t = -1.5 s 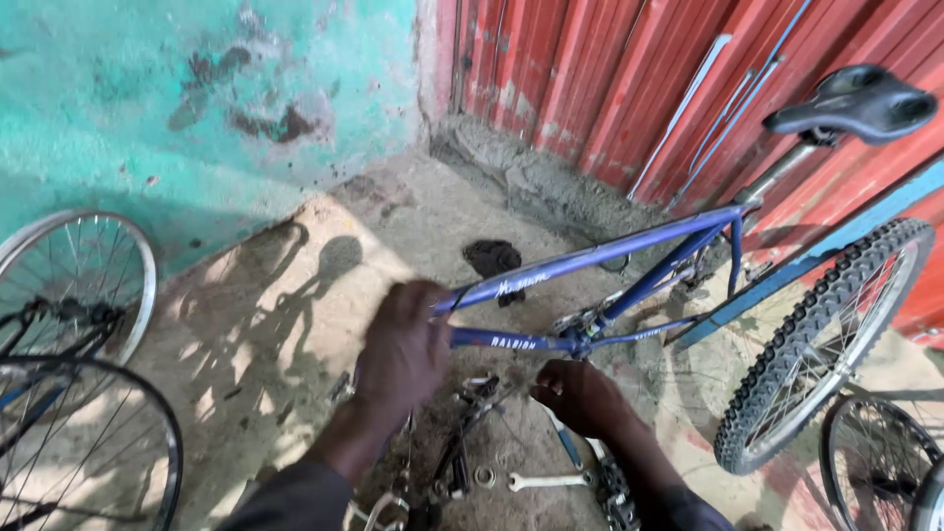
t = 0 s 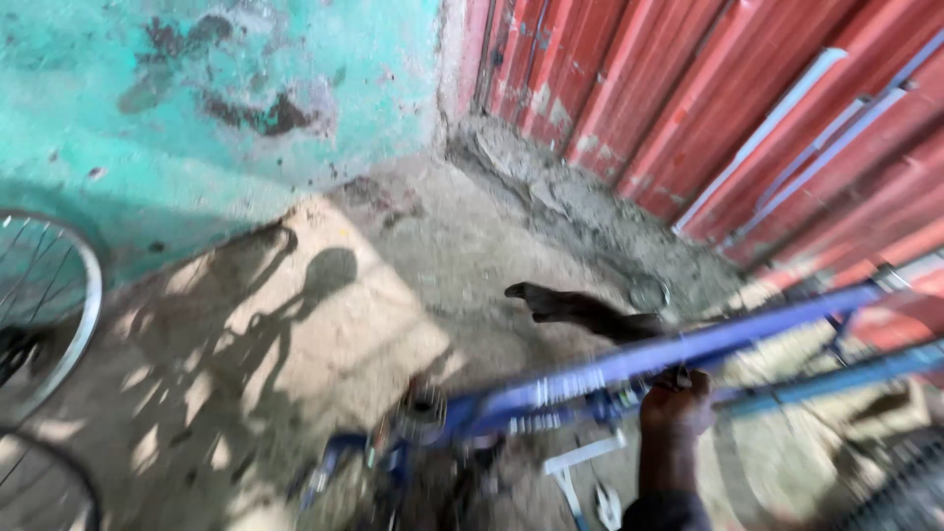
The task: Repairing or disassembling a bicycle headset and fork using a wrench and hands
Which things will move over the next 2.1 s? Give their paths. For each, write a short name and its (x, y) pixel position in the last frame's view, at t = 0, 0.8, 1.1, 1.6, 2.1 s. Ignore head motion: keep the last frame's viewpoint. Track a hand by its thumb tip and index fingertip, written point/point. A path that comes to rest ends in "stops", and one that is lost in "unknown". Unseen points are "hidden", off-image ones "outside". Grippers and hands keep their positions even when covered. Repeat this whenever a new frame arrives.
dark brown cloth rag: (593, 314) outside hidden hidden outside
right hand: (687, 369)/(685, 364) outside outside outside outside

